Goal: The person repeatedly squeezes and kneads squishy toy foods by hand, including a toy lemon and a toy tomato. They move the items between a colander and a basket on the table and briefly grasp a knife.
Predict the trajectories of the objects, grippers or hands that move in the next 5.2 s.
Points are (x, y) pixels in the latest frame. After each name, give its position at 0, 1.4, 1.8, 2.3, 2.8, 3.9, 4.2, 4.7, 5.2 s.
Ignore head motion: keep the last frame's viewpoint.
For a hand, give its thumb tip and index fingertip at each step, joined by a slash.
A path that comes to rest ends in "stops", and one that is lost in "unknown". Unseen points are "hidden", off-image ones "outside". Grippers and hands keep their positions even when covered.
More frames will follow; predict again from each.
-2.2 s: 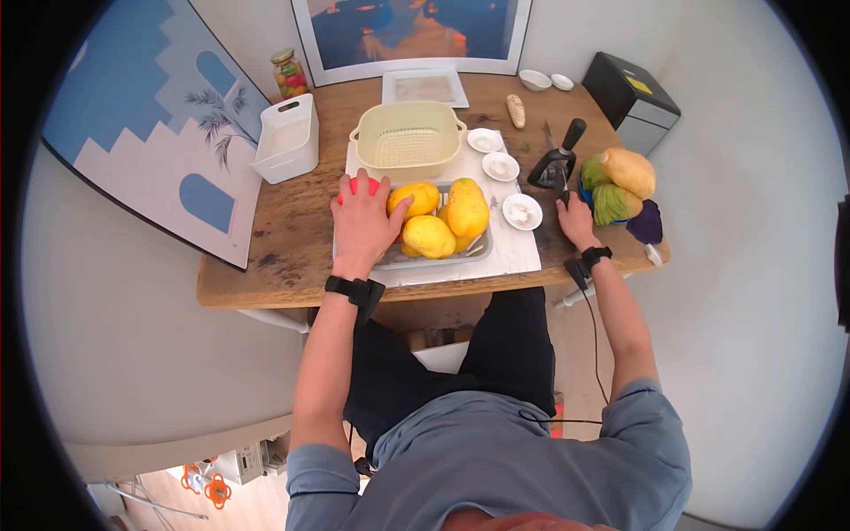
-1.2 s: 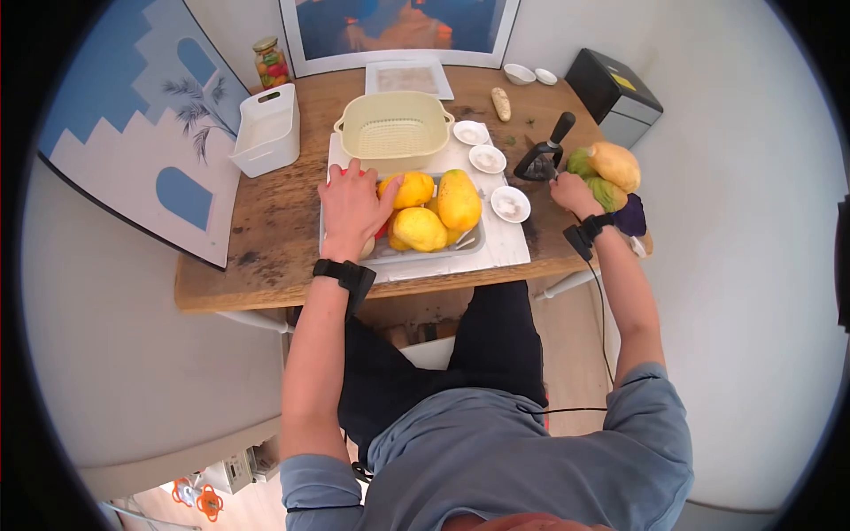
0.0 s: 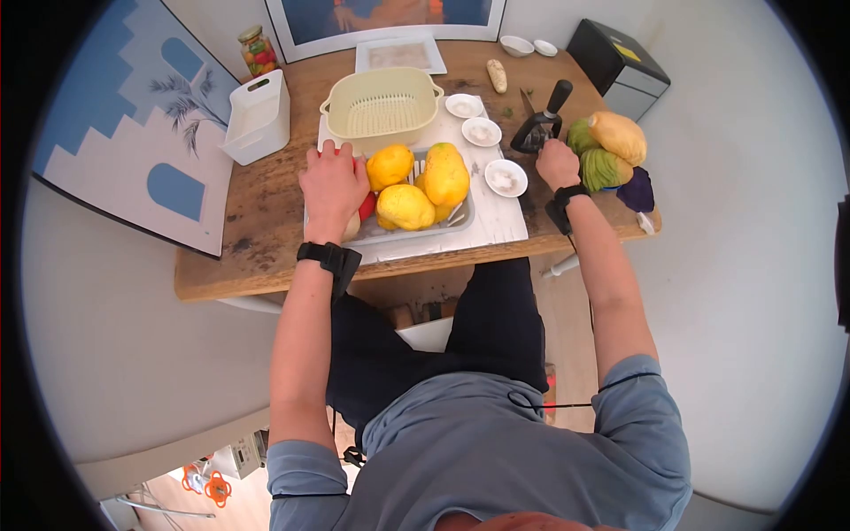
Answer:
kitchen knife with black handle: (541, 129) (538, 129) (538, 125) (538, 125) (540, 128) (569, 197) (560, 160) (537, 126) (542, 130)
right hand: (544, 153)/(548, 150) (547, 145)/(549, 144) (544, 143)/(545, 142) (544, 144)/(545, 145) (544, 148)/(546, 148) (570, 226)/(582, 227) (558, 180)/(568, 178) (545, 153)/(550, 151) (539, 152)/(550, 152)

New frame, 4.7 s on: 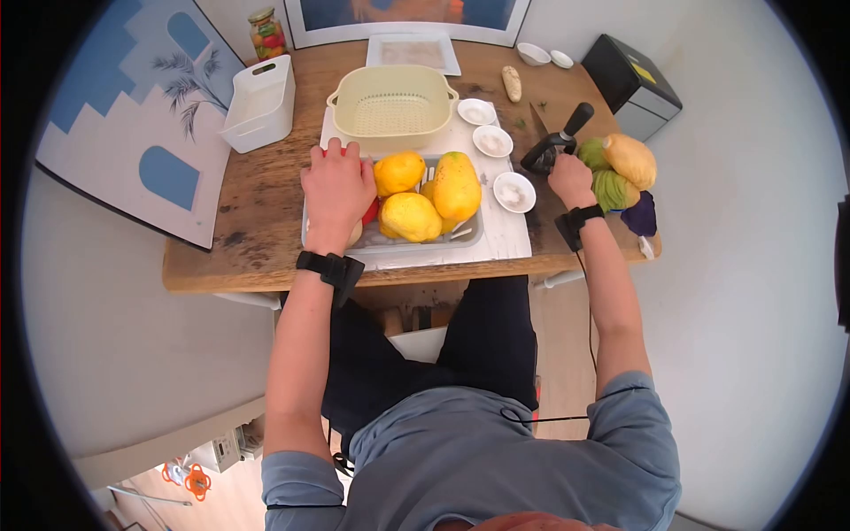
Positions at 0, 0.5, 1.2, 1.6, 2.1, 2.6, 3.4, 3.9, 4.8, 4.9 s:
kitchen knife with black handle: (550, 141) (554, 145) (554, 146) (574, 198) (573, 181) (552, 144) (547, 141) (558, 161) (549, 140) (548, 138)
right hand: (555, 170)/(560, 168) (549, 168)/(559, 169) (556, 156)/(558, 179) (575, 211)/(575, 236) (576, 192)/(580, 219) (554, 150)/(558, 173) (547, 151)/(554, 159) (555, 175)/(563, 185) (552, 148)/(556, 157) (549, 150)/(553, 160)

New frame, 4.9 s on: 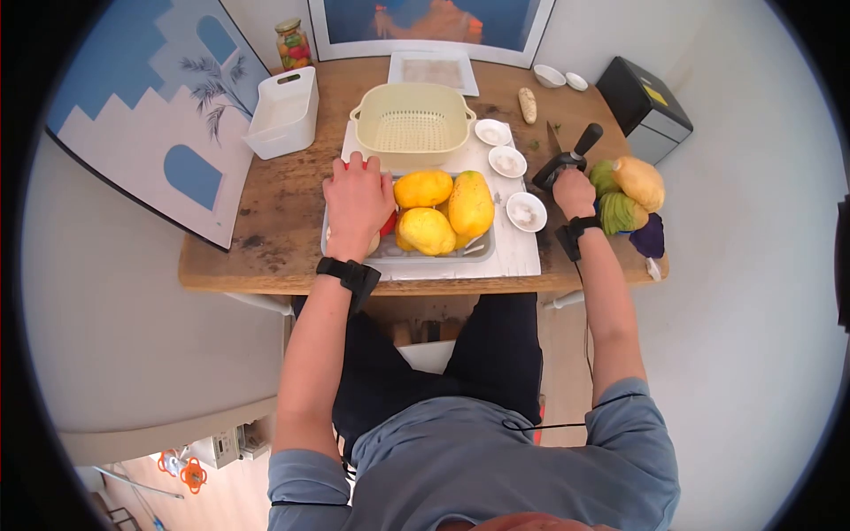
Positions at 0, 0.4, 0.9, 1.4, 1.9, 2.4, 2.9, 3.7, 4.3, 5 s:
kitchen knife with black handle: (560, 159) (562, 162) (563, 163) (561, 159) (562, 160) (563, 164) (583, 208) (564, 164) (564, 167) (576, 212)
right hand: (561, 172)/(565, 181) (556, 171)/(567, 182) (559, 169)/(567, 181) (541, 165)/(565, 178) (549, 157)/(569, 178) (543, 170)/(567, 187) (578, 224)/(590, 238) (566, 177)/(570, 184) (561, 181)/(567, 188) (572, 230)/(582, 240)

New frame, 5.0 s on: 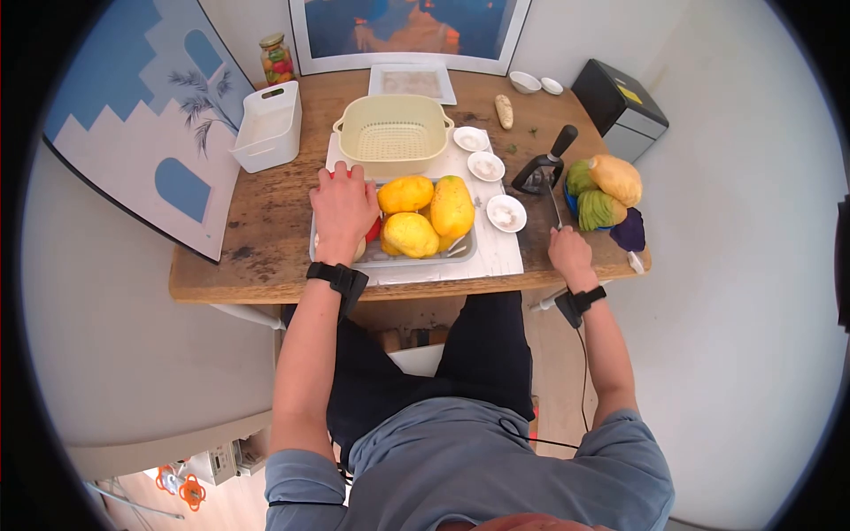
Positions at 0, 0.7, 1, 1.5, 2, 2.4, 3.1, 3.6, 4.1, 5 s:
kitchen knife with black handle: (555, 211) (541, 169) (541, 168) (549, 176) (546, 176) (551, 192) (569, 206) (539, 168) (541, 164) (548, 186)
right hand: (552, 229)/(562, 238) (540, 176)/(550, 184) (541, 179)/(550, 187) (544, 183)/(550, 199) (543, 188)/(553, 199) (551, 208)/(561, 217) (576, 215)/(588, 235) (539, 182)/(548, 190) (542, 184)/(552, 195) (544, 206)/(556, 216)

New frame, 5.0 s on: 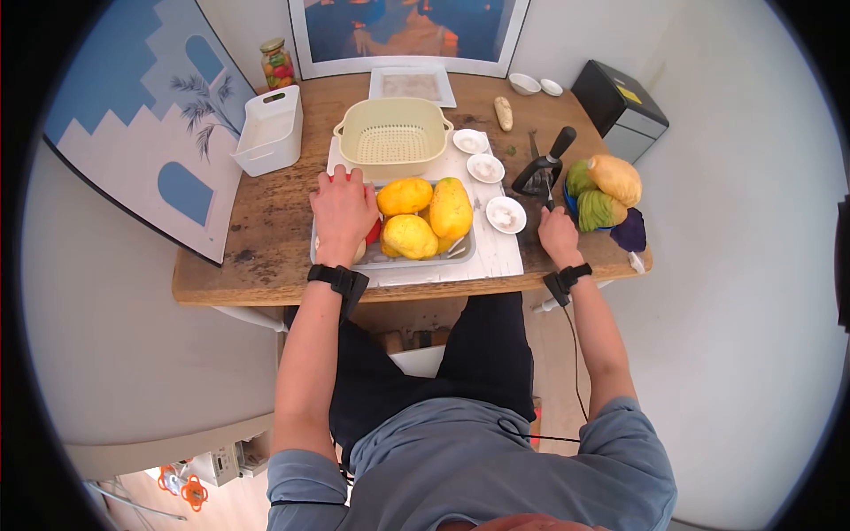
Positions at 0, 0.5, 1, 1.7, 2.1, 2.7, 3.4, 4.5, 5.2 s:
kitchen knife with black handle: (547, 187) (568, 196) (558, 191) hidden hidden (546, 188) (571, 204) (545, 171) (550, 198)
right hand: (544, 207)/(555, 217) (580, 204)/(598, 222) (565, 198)/(581, 221) unknown

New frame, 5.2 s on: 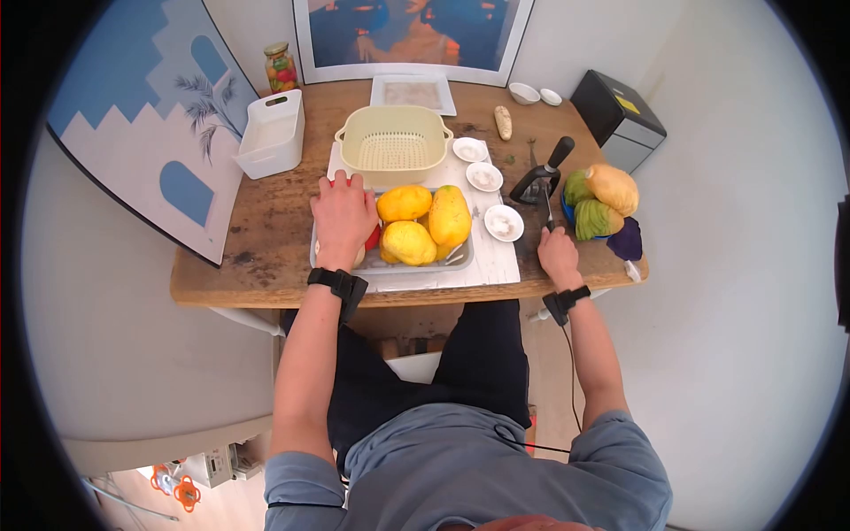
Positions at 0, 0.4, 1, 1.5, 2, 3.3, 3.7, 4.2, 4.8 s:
kitchen knife with black handle: (547, 207) (565, 230) (543, 189) (540, 185) (540, 184) (563, 210) (542, 184) (540, 189) (543, 192)
right hand: (544, 228)/(555, 238) (574, 245)/(585, 256) (550, 200)/(558, 215) (539, 203)/(550, 212) (537, 204)/(548, 213) (571, 218)/(582, 230) (541, 203)/(550, 213) (538, 210)/(548, 220) (538, 215)/(549, 224)

